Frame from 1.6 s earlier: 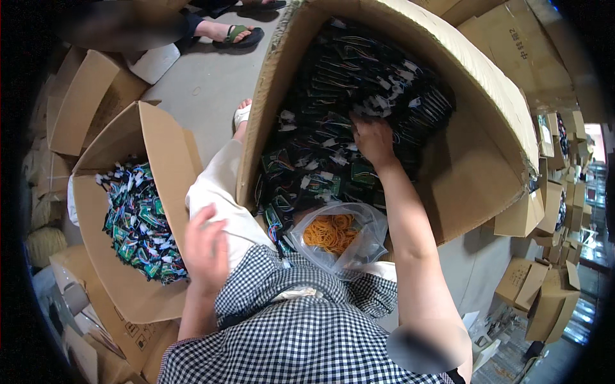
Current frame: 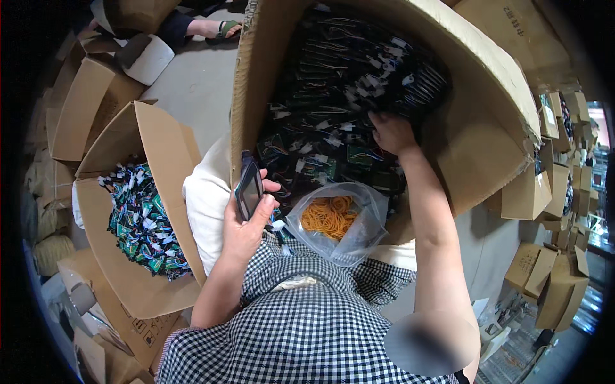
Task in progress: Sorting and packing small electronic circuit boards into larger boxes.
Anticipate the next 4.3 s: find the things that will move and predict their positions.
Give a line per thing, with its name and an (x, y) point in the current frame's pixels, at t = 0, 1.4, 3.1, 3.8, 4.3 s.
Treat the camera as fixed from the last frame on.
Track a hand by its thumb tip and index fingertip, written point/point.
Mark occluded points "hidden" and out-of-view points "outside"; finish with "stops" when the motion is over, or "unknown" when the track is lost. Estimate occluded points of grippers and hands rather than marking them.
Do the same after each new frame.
display module with green circuit board and wires: (249, 188) (277, 218) hidden hidden hidden
display module with green circuit board and wires: hidden (303, 224) (314, 241) (295, 264) hidden
left hand: (272, 197)/(265, 173) (299, 249)/(306, 222) (311, 256)/(303, 234) (283, 273)/(280, 247) (149, 235)/(139, 226)
right hand: (375, 132)/(370, 115) (313, 227)/(307, 190) (343, 259)/(340, 198) (330, 260)/(317, 226) (406, 147)/(402, 124)

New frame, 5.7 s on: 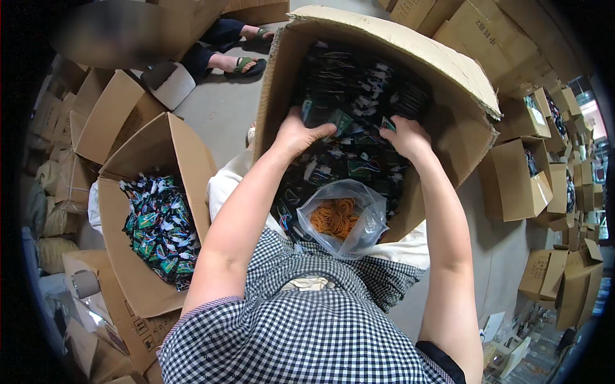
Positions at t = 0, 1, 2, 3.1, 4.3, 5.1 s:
display module with green circuit board and wires: (309, 112) (328, 166) (330, 183) (309, 178) hidden hidden
display module with green circuit board and wires: (386, 125) (321, 189) (320, 207) (292, 196) hidden hidden
left hand: (334, 130)/(311, 107) (315, 194)/(316, 187) (304, 209)/(315, 201) (284, 205)/(294, 204) (246, 198)/(249, 192) (261, 179)/(276, 175)
right hand: (382, 132)/(392, 120) (346, 175)/(345, 155) (342, 205)/(346, 200) (359, 182)/(349, 163) (371, 170)/(369, 152) (344, 117)/(353, 111)

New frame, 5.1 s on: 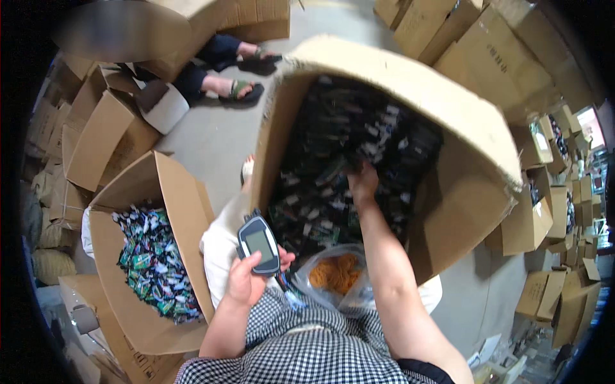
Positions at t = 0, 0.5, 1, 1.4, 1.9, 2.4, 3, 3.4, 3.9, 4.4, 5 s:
display module with green circuit board and wires: (258, 244) (301, 251) (339, 268) (280, 267) (326, 267) (331, 274) hidden hidden hidden hidden hidden
display module with green circuit board and wires: (354, 165) (315, 274) (315, 281) (263, 278) (302, 280) (308, 282) (309, 293) (310, 299) hidden hidden hidden
orange rubber band: hidden hidden hidden hidden (336, 280) (332, 280) (327, 280) (336, 294) hidden hidden hidden
left hand: (258, 252)/(274, 244) (297, 314)/(297, 238) (315, 301)/(313, 272) (262, 288)/(264, 276) (294, 291)/(301, 271) (294, 292)/(315, 282) (319, 313)/(326, 298) (306, 313)/(305, 286) (148, 285)/(145, 282) (191, 282)/(187, 271) (204, 281)/(198, 273)
right hand: (347, 163)/(356, 154) (335, 279)/(337, 255) (329, 278)/(332, 251) (345, 267)/(344, 264) (341, 277)/(343, 274) (350, 302)/(345, 296) (324, 294)/(325, 260) (332, 316)/(334, 277) (357, 204)/(363, 185) (359, 142)/(359, 97) (363, 185)/(354, 175)

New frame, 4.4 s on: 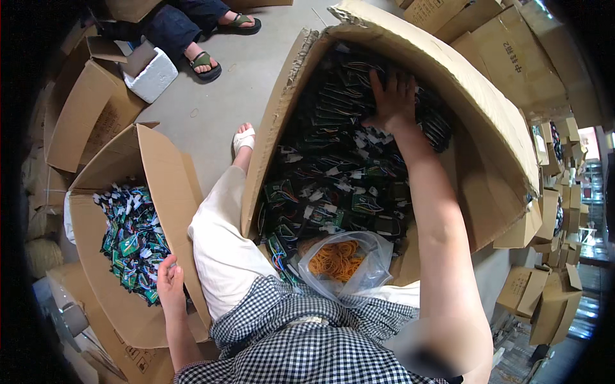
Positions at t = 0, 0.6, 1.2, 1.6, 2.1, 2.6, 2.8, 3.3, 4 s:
display module with green circuit board and wires: hidden hidden (382, 178) (281, 239) (275, 232) (310, 254) (348, 258) (286, 250) (360, 260)
display module with green circuit board and wires: hidden hidden hidden hidden (389, 188) (329, 260) (341, 282) (261, 258) (334, 272)
left hand: (179, 270)/(175, 258) (194, 270)/(187, 261) (311, 279)/(310, 251) (261, 233)/(288, 222) (279, 247)/(270, 217) (332, 292)/(314, 249) (331, 300)/(324, 259) (266, 276)/(269, 261) (322, 295)/(324, 272)
right hand: (369, 120)/(375, 72) (371, 167)/(362, 155) (372, 220)/(372, 213) (348, 223)/(350, 210) (392, 204)/(408, 182) (338, 270)/(350, 245) (361, 276)/(373, 231) (343, 248)/(340, 240) (353, 269)/(354, 270)

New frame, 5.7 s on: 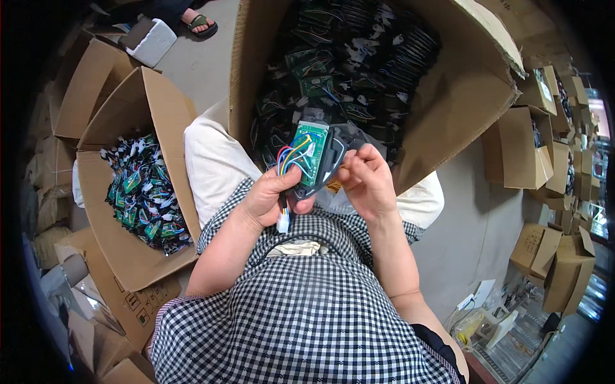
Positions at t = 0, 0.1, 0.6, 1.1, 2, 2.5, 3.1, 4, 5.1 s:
display module with green circuit board and wires: (334, 154) (322, 146) (328, 144) (309, 146) hidden hidden hidden hidden hidden
display module with green circuit board and wires: (307, 153) (293, 142) (299, 156) (279, 155) hidden hidden hidden hidden hidden
pair of display modules with green circuit boards: hidden hidden hidden hidden hidden (304, 95) (306, 167) (262, 120) (282, 151)
left hand: (296, 167)/(315, 168) (283, 160)/(302, 158) (293, 177)/(303, 163) (278, 183)/(284, 155) (175, 183)/(176, 176) (283, 127)/(285, 106) (274, 128)/(306, 99) (265, 142)/(264, 128) (262, 162)/(289, 160)
right hand: (348, 161)/(350, 160) (345, 190)/(339, 189) (412, 190)/(384, 135) (366, 164)/(344, 117) (317, 81)/(302, 70) (327, 104)/(321, 76) (305, 197)/(305, 123) (332, 153)/(334, 152) (354, 173)/(345, 162)

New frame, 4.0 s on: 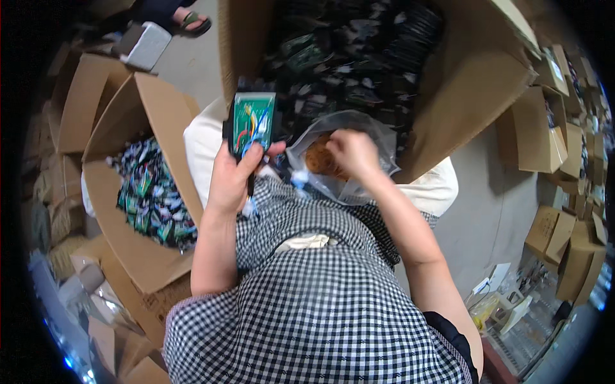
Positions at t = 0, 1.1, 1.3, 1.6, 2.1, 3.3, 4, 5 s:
pair of display modules with green circuit boards: (252, 123) (274, 153) (239, 130) (285, 160) (279, 167) hidden hidden hidden
display module with green circuit board and wires: hidden hidden hidden hidden hidden (331, 55) (252, 148) (267, 144)
display module with green circuit board and wires: hidden hidden hidden hidden hidden hidden (282, 138) (287, 153)
orange rubber band: hidden hidden (299, 187) (377, 155) (359, 163) hidden hidden hidden
left hand: (256, 145)/(256, 130) (254, 168)/(283, 161) (225, 147)/(257, 144) (273, 181)/(276, 156) (267, 194)/(273, 172) (210, 181)/(179, 160) (241, 152)/(264, 126) (281, 166)/(280, 145)
right hand: (330, 145)/(332, 143) (349, 169)/(339, 158) (333, 207)/(314, 205) (368, 191)/(349, 119) (339, 193)/(339, 128) (337, 60)/(337, 37) (300, 153)/(300, 122) (309, 131)/(311, 106)

